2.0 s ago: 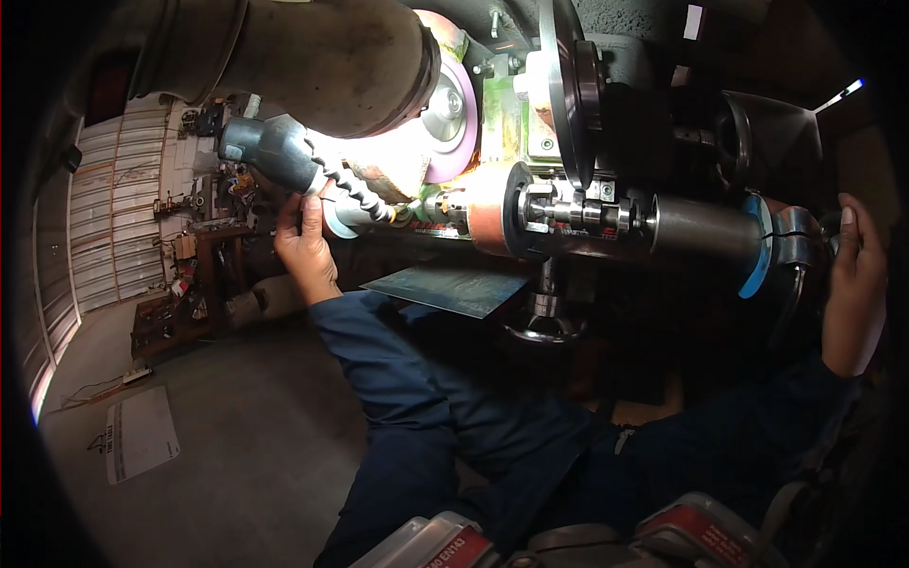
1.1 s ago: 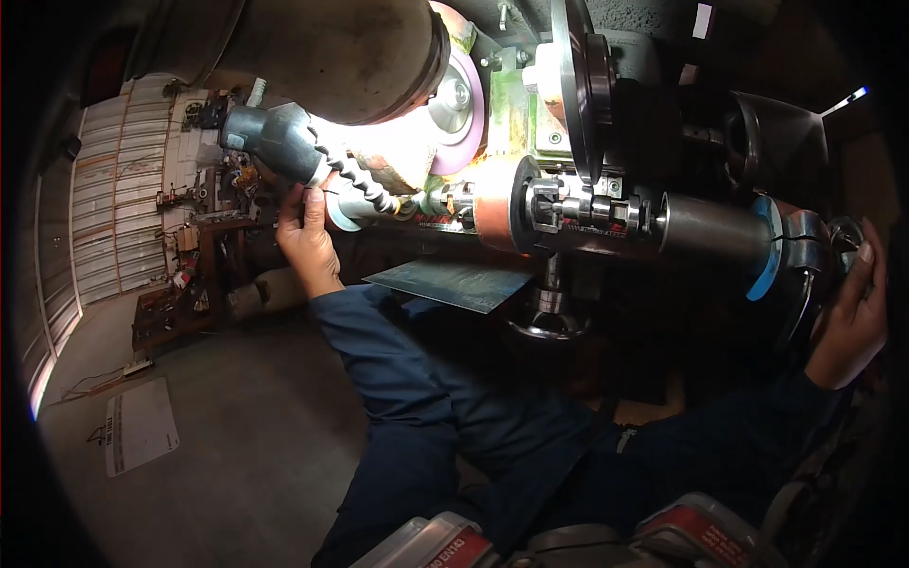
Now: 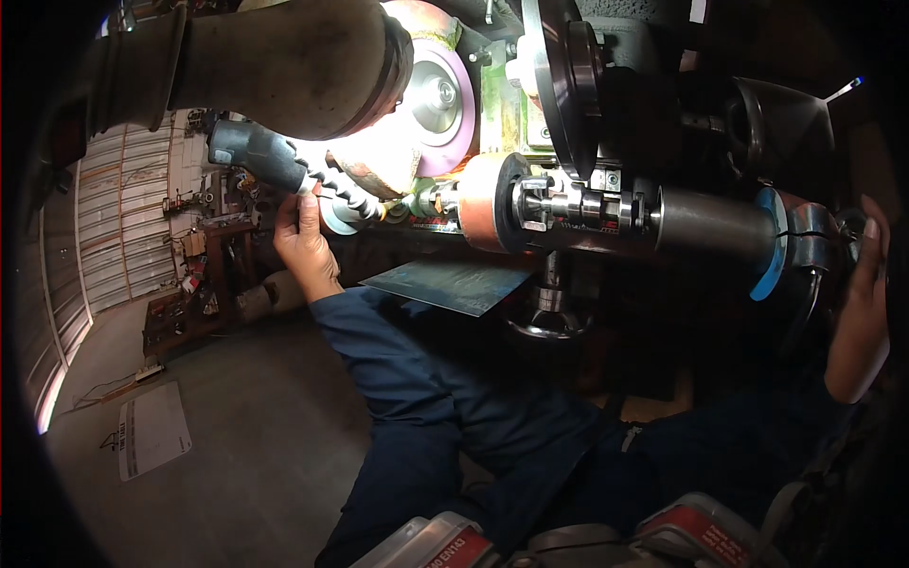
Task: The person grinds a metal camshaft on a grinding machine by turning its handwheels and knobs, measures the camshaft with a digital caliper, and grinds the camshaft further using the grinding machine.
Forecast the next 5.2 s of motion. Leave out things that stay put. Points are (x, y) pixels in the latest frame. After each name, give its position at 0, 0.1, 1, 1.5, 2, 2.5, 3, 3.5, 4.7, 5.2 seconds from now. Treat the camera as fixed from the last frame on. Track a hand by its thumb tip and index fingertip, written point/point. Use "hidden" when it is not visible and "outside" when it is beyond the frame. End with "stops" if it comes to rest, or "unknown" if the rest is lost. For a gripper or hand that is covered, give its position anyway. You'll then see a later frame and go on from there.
right hand: (870, 224)/(866, 201) (864, 220)/(859, 192) (874, 240)/(872, 211) (876, 274)/(885, 258) (872, 306)/(880, 298) (852, 321)/(875, 298) (856, 311)/(880, 312) (867, 290)/(877, 281) (864, 308)/(876, 298) (869, 299)/(881, 279)

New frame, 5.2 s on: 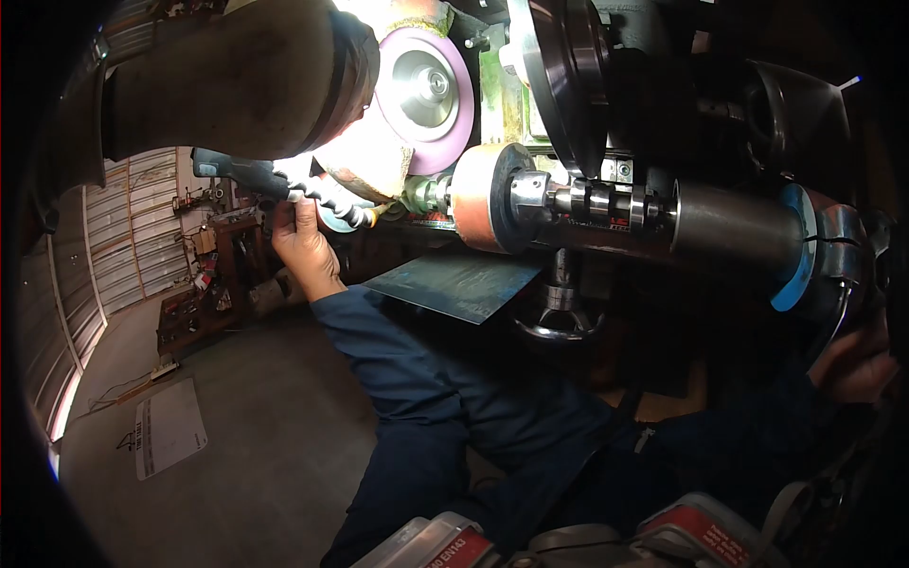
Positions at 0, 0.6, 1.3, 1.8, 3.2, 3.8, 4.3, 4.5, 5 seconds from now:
chrome spindle handwheel: (881, 256) (878, 249) (876, 230) (882, 256) (882, 252) (881, 257) (884, 262) (889, 265) (882, 257)
left hand: (304, 198)/(301, 192) (303, 199)/(299, 193) (303, 197)/(296, 184) (303, 199)/(297, 186) (304, 194)/(298, 186) (304, 197)/(295, 185) (262, 266)/(257, 261) (533, 344)/(494, 308) (587, 350)/(553, 252)

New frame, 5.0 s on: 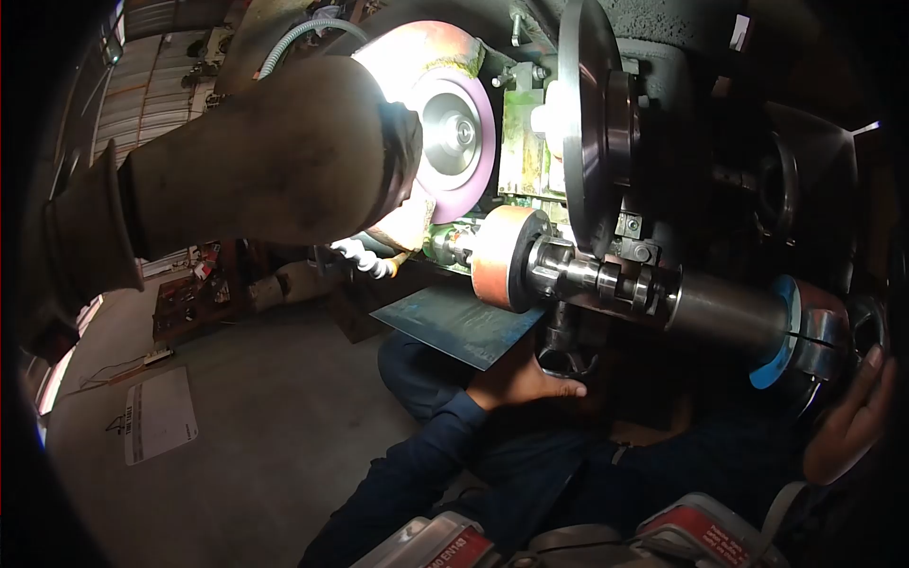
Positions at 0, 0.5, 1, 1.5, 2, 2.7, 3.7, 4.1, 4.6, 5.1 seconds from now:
chrome spindle handwheel: (866, 331) (849, 364) (848, 373) (862, 348) (865, 350) (856, 353) (860, 363) (857, 373) (856, 384) (860, 364)
left hand: (582, 390)/(559, 297) (578, 390)/(561, 314) (545, 377)/(561, 329) (537, 384)/(564, 326) (544, 387)/(563, 324) (543, 390)/(567, 325) (516, 375)/(560, 322) (370, 398)/(376, 356) (318, 228)/(313, 211) (322, 218)/(316, 206)
right hand: (873, 360)/(877, 335) (877, 367)/(879, 330) (874, 382)/(883, 348) unknown

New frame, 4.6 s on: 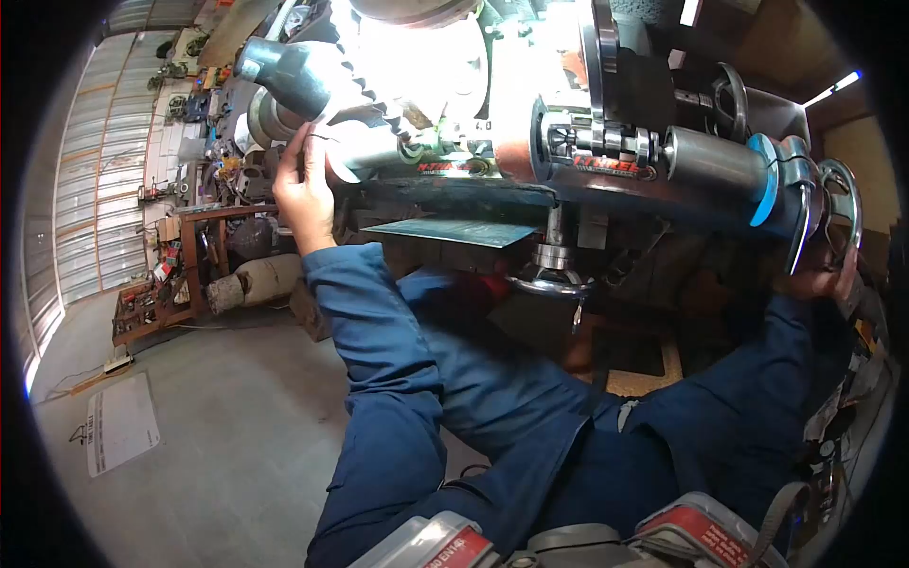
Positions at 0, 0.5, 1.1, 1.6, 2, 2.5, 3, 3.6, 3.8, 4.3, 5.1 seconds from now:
chrome spindle handwheel: (839, 207) (836, 194) (830, 190) (829, 189) (830, 190) (840, 198) (837, 192) (836, 181) (835, 189) (824, 213) (840, 213)
right hand: (839, 238)/(864, 230) (853, 199)/(851, 171) (845, 169)/(839, 148) (829, 150)/(825, 147) (841, 153)/(835, 144) (846, 237)/(864, 210) (849, 187)/(852, 165) (825, 146)/(815, 144) (840, 152)/(834, 139) (826, 240)/(856, 218) (819, 152)/(807, 155)

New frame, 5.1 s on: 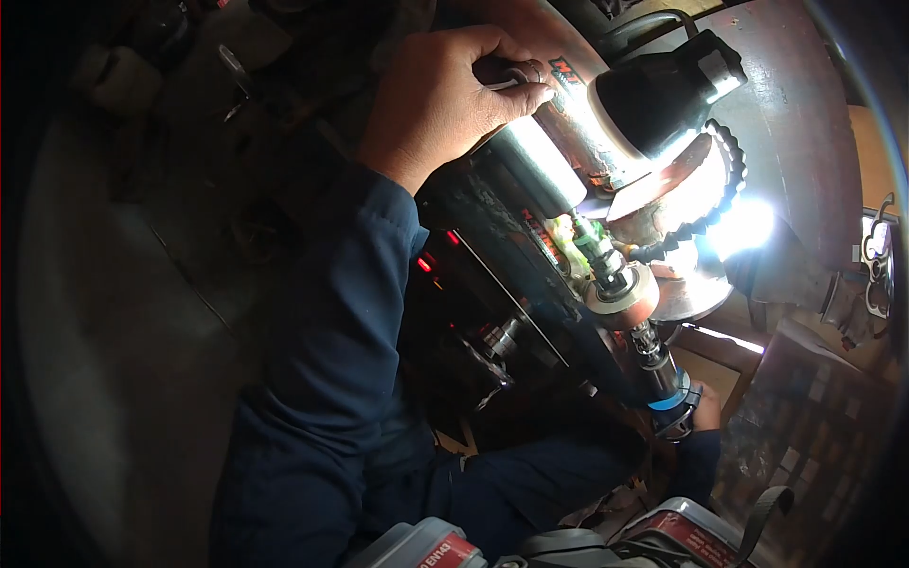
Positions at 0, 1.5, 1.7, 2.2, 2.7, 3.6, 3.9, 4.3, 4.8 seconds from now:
left hand: (533, 90)/(520, 65) (553, 80)/(533, 63) (550, 78)/(530, 63) (557, 85)/(539, 62) (548, 94)/(533, 71) (539, 78)/(511, 59) stops
right hand: (691, 387)/(683, 383) (693, 386)/(684, 385) (690, 384)/(680, 387) (696, 389)/(689, 384) (674, 431)/(697, 431) (685, 386)/(676, 385) (692, 387)/(684, 384) (700, 413)/(702, 406) (693, 387)/(687, 387)

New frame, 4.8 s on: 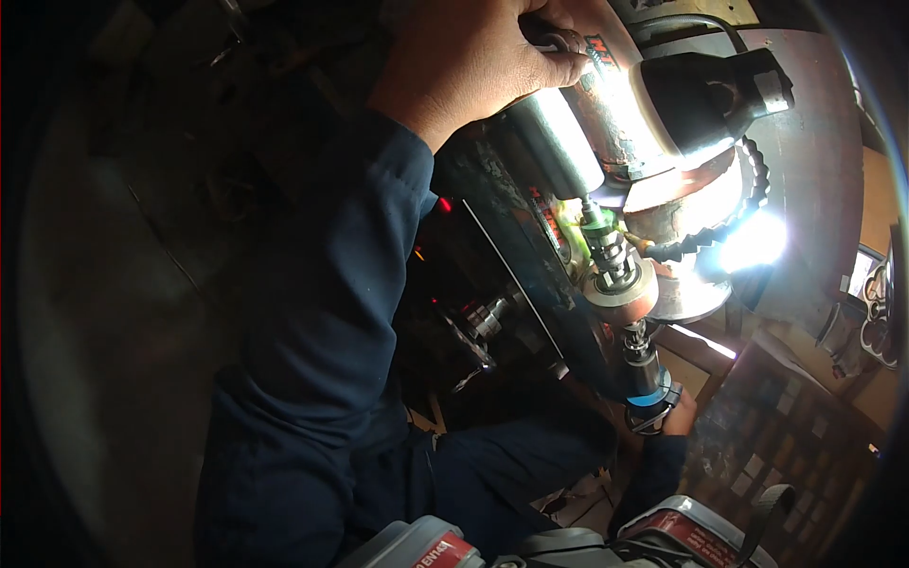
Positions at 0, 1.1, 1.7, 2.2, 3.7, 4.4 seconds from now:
left hand: (582, 50)/(559, 27) (577, 46)/(551, 20) (586, 53)/(566, 25) (581, 46)/(550, 16) (594, 57)/(566, 33) (595, 68)/(575, 39)
right hand: (670, 385)/(663, 384) (636, 369)/(627, 367) (679, 410)/(681, 399) (628, 367)/(621, 370) (683, 401)/(687, 394) (682, 393)/(687, 384)

